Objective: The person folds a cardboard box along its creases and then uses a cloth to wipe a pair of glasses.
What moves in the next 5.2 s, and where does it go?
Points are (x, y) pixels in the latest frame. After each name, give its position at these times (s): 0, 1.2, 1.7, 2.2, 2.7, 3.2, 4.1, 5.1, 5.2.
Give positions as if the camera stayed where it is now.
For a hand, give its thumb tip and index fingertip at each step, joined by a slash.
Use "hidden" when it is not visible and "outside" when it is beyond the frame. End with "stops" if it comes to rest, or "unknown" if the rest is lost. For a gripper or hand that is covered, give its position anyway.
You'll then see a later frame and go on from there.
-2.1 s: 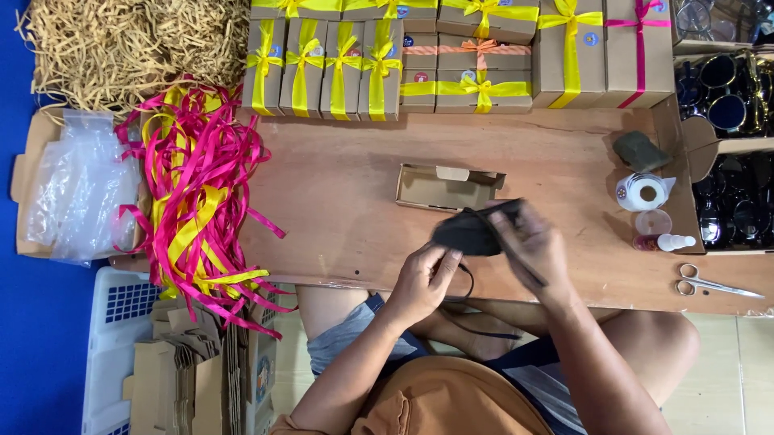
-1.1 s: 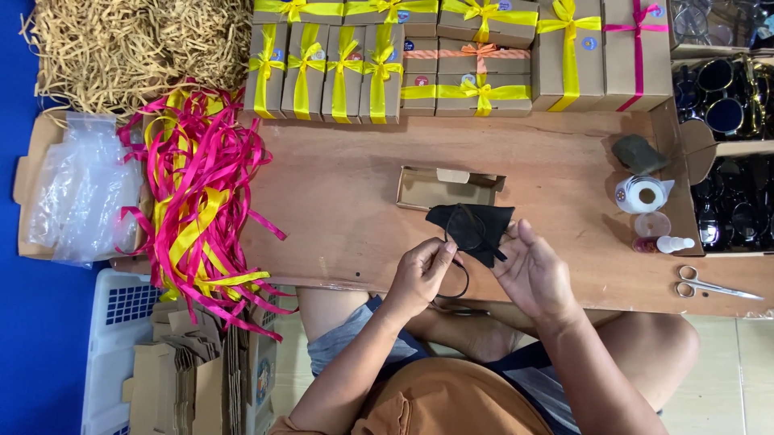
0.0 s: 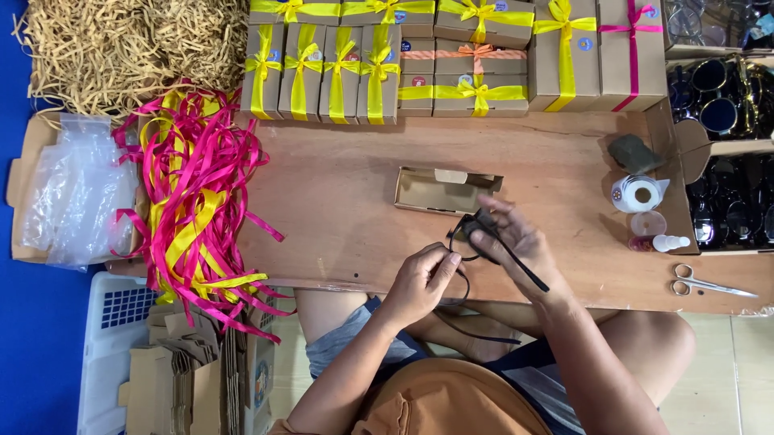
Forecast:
black-framed glasses: (457, 260) (443, 232) (441, 237) (435, 234) (437, 234) (433, 233) (464, 242) (454, 253) (458, 253)
black cleaning cloth: (476, 231) (453, 256) (460, 256) (461, 253) (463, 253) (467, 248) (479, 238) (463, 244) (476, 232)
left hand: (460, 256)/(453, 278) (434, 231)/(448, 234) (436, 239)/(444, 240) (431, 237)/(438, 234) (435, 237)/(440, 242) (437, 240)/(440, 239) (456, 283)/(452, 246) (423, 241)/(459, 274) (428, 242)/(465, 274)
right hand: (472, 240)/(480, 196) (480, 257)/(468, 254) (465, 252)/(467, 221) (454, 262)/(458, 221) (457, 266)/(456, 223) (468, 242)/(468, 211) (482, 231)/(489, 199) (464, 242)/(468, 198) (478, 223)/(484, 188)

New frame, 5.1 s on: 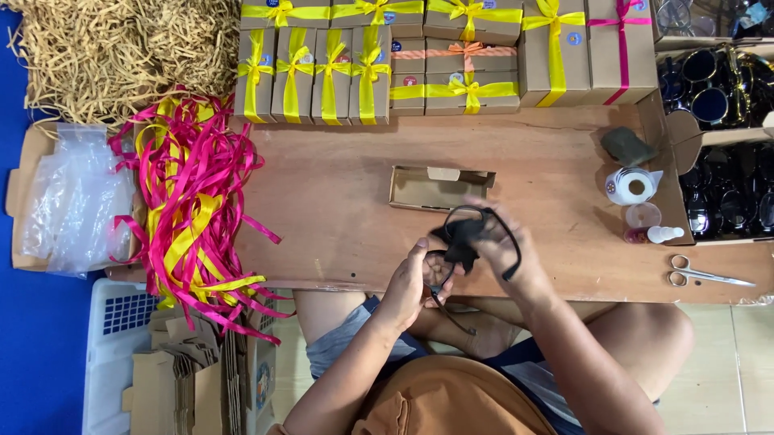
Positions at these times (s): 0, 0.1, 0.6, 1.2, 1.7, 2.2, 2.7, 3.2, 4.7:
black-framed glasses: (451, 249) (455, 249) (449, 228) (442, 230) (439, 236) (421, 218) (419, 218) (419, 221) (468, 245)
black cleaning cloth: (460, 239) (472, 227) (456, 241) (461, 243) (464, 242) (465, 251) (474, 236) (454, 237) (490, 226)
left hand: (420, 237)/(456, 270) (425, 238)/(462, 270) (417, 220)/(451, 252) (448, 237)/(448, 231) (449, 233)/(447, 233) (422, 215)/(425, 212) (423, 217)/(420, 212) (421, 223)/(416, 218) (430, 252)/(441, 246)
right hand: (460, 237)/(464, 193) (474, 219)/(479, 184) (445, 251)/(447, 231) (456, 255)/(457, 217) (454, 251)/(452, 211) (487, 246)/(470, 231) (503, 243)/(483, 228) (490, 241)/(476, 231) (486, 203)/(482, 238)

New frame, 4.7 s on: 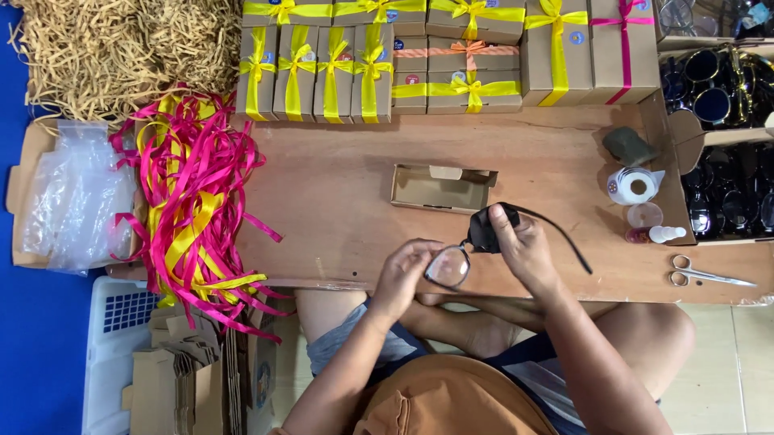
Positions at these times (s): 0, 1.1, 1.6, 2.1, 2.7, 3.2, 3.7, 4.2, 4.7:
black-framed glasses: (468, 245) (451, 248) (452, 250) (458, 251) (446, 230) (431, 223) (436, 225) (436, 228) (454, 252)
black cleaning cloth: (490, 227) (506, 214) (479, 221) (498, 222) (457, 245) (459, 247) (451, 249) (477, 229) (456, 220)
left hand: (430, 253)/(441, 247) (451, 252)/(448, 256) (448, 253)/(449, 256) (454, 253)/(453, 260) (443, 232)/(443, 238) (427, 223)/(428, 229) (435, 227)/(438, 232) (433, 231)/(434, 237) (454, 252)/(450, 261)
right hand: (486, 203)/(482, 239) (515, 212)/(515, 207) (493, 230)/(468, 223) (509, 230)/(508, 230) (483, 244)/(475, 240) (478, 255)/(470, 252) (447, 265)/(448, 264) (491, 234)/(495, 228) (455, 237)/(450, 230)

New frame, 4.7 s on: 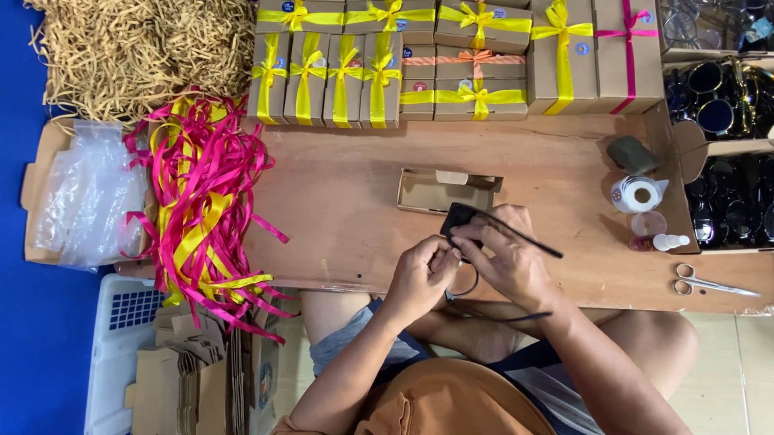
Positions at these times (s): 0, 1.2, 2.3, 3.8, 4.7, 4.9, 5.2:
black-framed glasses: (457, 254) (458, 257) (437, 228) (436, 224) (446, 240) (451, 241) (458, 250)
black cleaning cloth: (460, 222) (466, 233) (466, 244) (473, 253) (466, 259) (484, 251) (473, 234)
left hand: (457, 254)/(453, 263) (454, 253)/(454, 262) (432, 228)/(434, 241) (430, 225)/(433, 234) (448, 240)/(442, 256) (446, 241)/(443, 259) (453, 249)/(451, 260)
right hand: (458, 239)/(454, 232) (503, 232)/(484, 217) (469, 261)/(468, 249) (497, 242)/(492, 241) (475, 243)/(476, 240) (498, 224)/(485, 220) (484, 223)/(493, 207)

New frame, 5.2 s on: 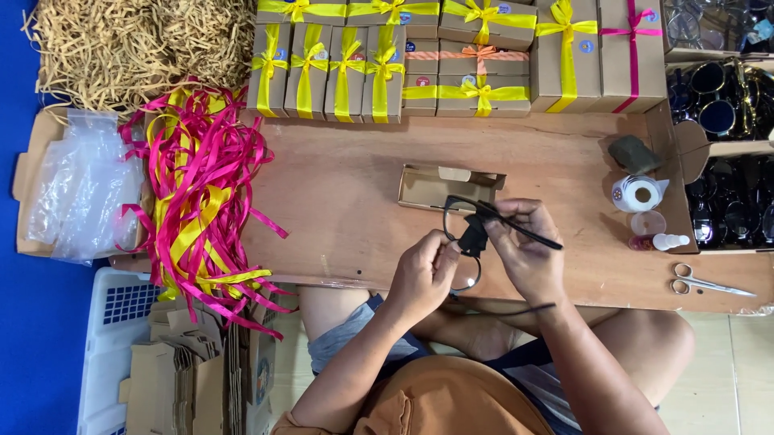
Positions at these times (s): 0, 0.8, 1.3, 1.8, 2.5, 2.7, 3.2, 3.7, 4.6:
black-framed glasses: (461, 248) (454, 253) (454, 254) (453, 250) (449, 244) (442, 245) (439, 252) (428, 250) (435, 260)
black cleaning cloth: (475, 232) (469, 236) (475, 235) (461, 222) (474, 207) (471, 201) (459, 221) (526, 245) (574, 226)
small pink spray bottle with white top: (658, 242) (658, 242) (658, 242) (658, 242) (658, 242) (658, 242) (658, 242) (658, 242) (661, 276)
left hand: (456, 246)/(453, 258) (452, 254)/(442, 263) (449, 255)/(444, 266) (448, 247)/(445, 256) (444, 244)/(444, 255) (439, 244)/(441, 254) (436, 250)/(438, 261) (425, 249)/(425, 256) (429, 255)/(433, 265)
right hand: (487, 221)/(496, 205) (478, 241)/(489, 222) (463, 234)/(476, 218) (501, 218)/(484, 222) (456, 231)/(450, 223) (462, 225)/(451, 217) (461, 248)/(449, 246) (552, 240)/(549, 226) (674, 281)/(665, 247)

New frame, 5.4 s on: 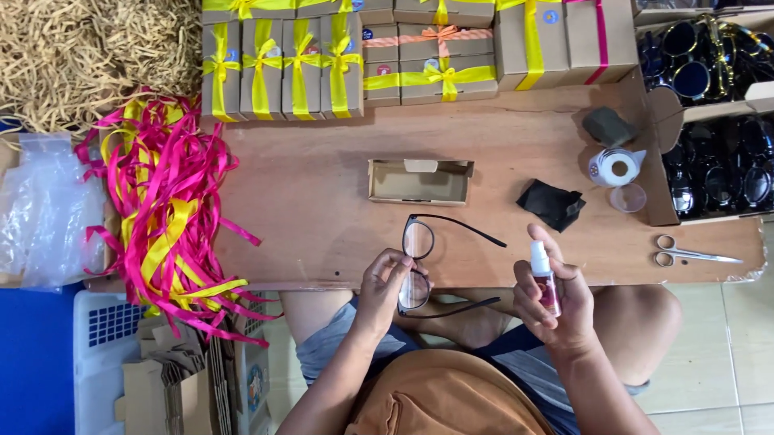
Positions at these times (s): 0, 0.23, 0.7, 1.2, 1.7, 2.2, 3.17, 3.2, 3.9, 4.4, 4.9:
black-framed glasses: (415, 263) (420, 265) (424, 271) (425, 268) (424, 256) (408, 252) (422, 259) (423, 260) (437, 264) stops
black cleaning cloth: (551, 204) (551, 204) (551, 204) (551, 204) (551, 204) (551, 204) (534, 199) (533, 197) (439, 241) (454, 230) (450, 244)
small pink spray bottle with white top: (544, 280) (510, 274) (487, 272) (486, 278) (478, 292) (642, 233) (635, 217) stops
left hand: (417, 260)/(420, 268) (420, 262)/(423, 270) (420, 264)/(423, 272) (418, 261)/(423, 271) (417, 251)/(421, 258) (401, 250)/(404, 256) (417, 253)/(421, 262) (418, 254)/(422, 263) (440, 258)/(437, 261) (441, 266)/(444, 273) (449, 267)/(450, 270)
right hand: (554, 264)/(534, 226) (511, 279)/(505, 247) (481, 274)/(477, 251) (481, 283)/(476, 256) (474, 298)/(472, 270) (624, 230)/(648, 223) (543, 209)/(551, 185) (538, 209)/(547, 186) (457, 247)/(456, 238) (468, 228)/(482, 187) (451, 260)/(453, 203)

